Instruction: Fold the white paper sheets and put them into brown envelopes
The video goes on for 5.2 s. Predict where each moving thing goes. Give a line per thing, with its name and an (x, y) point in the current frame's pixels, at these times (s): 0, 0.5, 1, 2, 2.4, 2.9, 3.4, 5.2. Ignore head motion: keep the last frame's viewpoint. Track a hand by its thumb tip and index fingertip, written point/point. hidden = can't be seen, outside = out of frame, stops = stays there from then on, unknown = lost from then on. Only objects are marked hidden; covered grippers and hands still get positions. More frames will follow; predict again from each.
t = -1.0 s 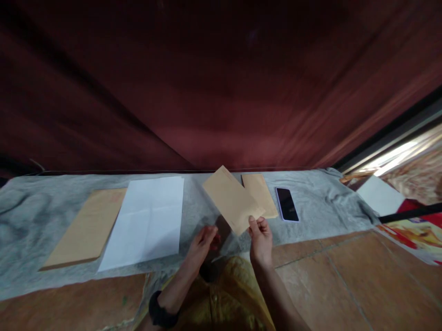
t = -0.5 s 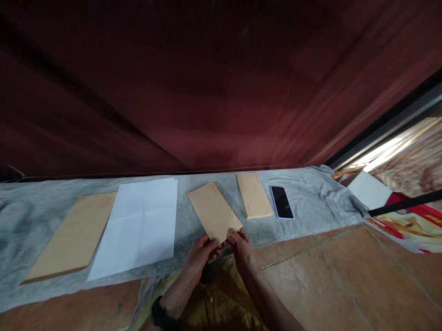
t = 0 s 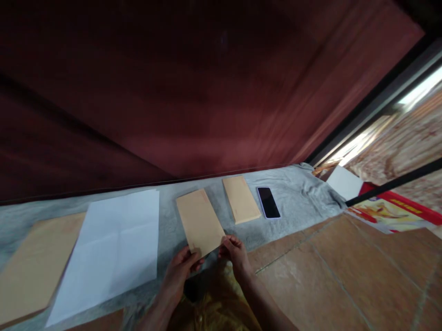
brown envelope: (200, 222) (235, 194) (241, 196) stops
white paper sheet: (114, 248) (114, 248) (114, 248) (114, 248) (114, 248) (114, 248) (114, 248) (104, 249)
left hand: (204, 251)/(202, 248) (235, 218)/(232, 215) (242, 215)/(237, 208) (237, 222)/(236, 211) (237, 224)/(238, 216) (238, 231)/(232, 216) (139, 281)/(117, 264) (134, 286)/(114, 270)
right hand: (223, 237)/(224, 245) (254, 210)/(254, 212) (261, 208)/(261, 209) (257, 211)/(254, 210) (257, 211)/(256, 209) (259, 213)/(261, 210) (193, 243)/(191, 239) (144, 240)/(149, 236)

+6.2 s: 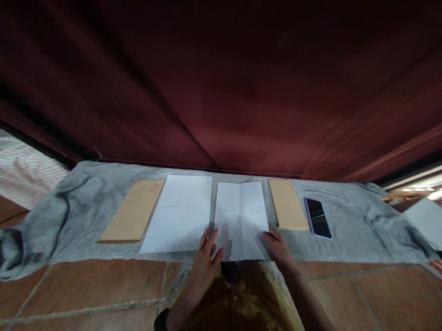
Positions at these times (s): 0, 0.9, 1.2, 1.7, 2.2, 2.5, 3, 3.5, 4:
white paper sheet: (241, 218) (241, 218) (243, 219) (243, 219) (245, 218) (246, 217) (246, 209) (240, 206) (240, 207)
left hand: (219, 248)/(217, 230) (216, 254)/(218, 241) (219, 240)/(223, 231) (242, 221)/(250, 216) (213, 226)/(225, 217) (223, 226)/(228, 218) (223, 220)/(223, 222) (219, 217)/(219, 220) (218, 214)/(215, 205)

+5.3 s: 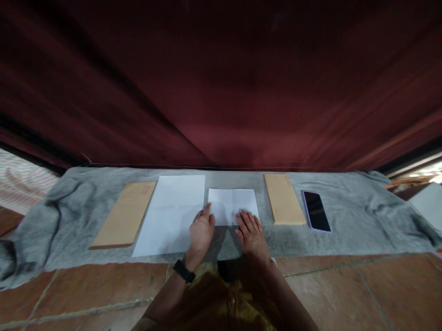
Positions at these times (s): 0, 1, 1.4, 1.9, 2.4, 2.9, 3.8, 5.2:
left hand: (210, 216)/(209, 205) (234, 237)/(231, 221) (231, 235)/(232, 219) (230, 226)/(232, 212) (229, 211)/(227, 197) (225, 215)/(220, 201) (236, 241)/(235, 223) (239, 239)/(240, 224)
right hand: (238, 230)/(236, 216) (239, 231)/(236, 217) (238, 232)/(234, 220) (238, 232)/(233, 220) (238, 231)/(233, 220) (238, 231)/(234, 219) (241, 231)/(235, 218) (244, 203)/(242, 193)

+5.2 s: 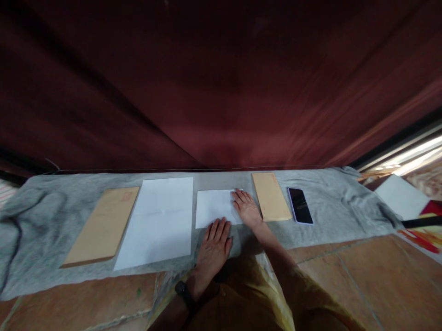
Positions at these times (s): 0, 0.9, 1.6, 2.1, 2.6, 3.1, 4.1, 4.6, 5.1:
left hand: (229, 239)/(230, 224) (229, 239)/(232, 224) (229, 240)/(230, 226) (230, 239)/(230, 225) (230, 239)/(231, 225) (230, 240)/(231, 225) (220, 217)/(218, 203) (220, 237)/(207, 220) (211, 236)/(204, 221)
right hand: (234, 203)/(231, 194) (240, 233)/(239, 217) (232, 230)/(229, 216) (225, 210)/(222, 199) (230, 207)/(228, 196) (238, 219)/(236, 207) (237, 228)/(234, 216) stops

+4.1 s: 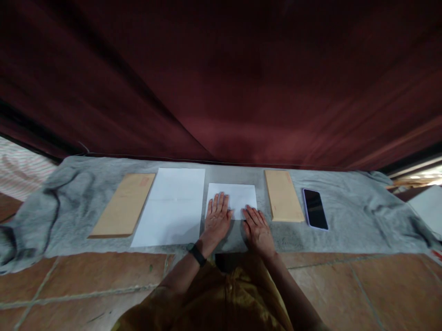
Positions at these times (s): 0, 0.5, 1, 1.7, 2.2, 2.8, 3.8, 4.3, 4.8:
white paper sheet: (231, 201) (232, 202) (232, 201) (232, 202) (231, 209) stops
left hand: (229, 211)/(228, 197) (228, 230)/(216, 212) (219, 228)/(213, 213) (210, 213)/(204, 201) (211, 229)/(207, 211) (234, 218)/(230, 203) (221, 223)/(221, 207) (224, 232)/(227, 216) (225, 229)/(228, 214)
right hand: (246, 224)/(243, 211) (245, 224)/(243, 211) (246, 224)/(243, 211) (246, 224)/(243, 212) (235, 219)/(232, 207) (236, 214)/(231, 202) (271, 204)/(253, 200) (264, 206)/(252, 203) (245, 214)/(239, 206)

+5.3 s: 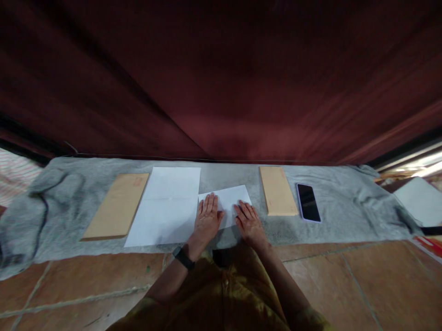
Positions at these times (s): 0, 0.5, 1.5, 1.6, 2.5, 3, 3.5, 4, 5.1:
white paper sheet: (226, 208) (226, 207) (228, 216) (228, 217) (226, 217) (227, 213) (228, 206) stops
left hand: (221, 212)/(218, 197) (220, 200)/(220, 190) (221, 204)/(222, 197) (220, 204)/(221, 201) unknown
right hand: (237, 220)/(234, 207) (243, 228)/(241, 214) (246, 230)/(246, 215) (247, 231)/(246, 216) (243, 239)/(240, 221) (249, 227)/(241, 216) (244, 217)/(243, 217) (245, 215)/(245, 206) (243, 215)/(243, 206)

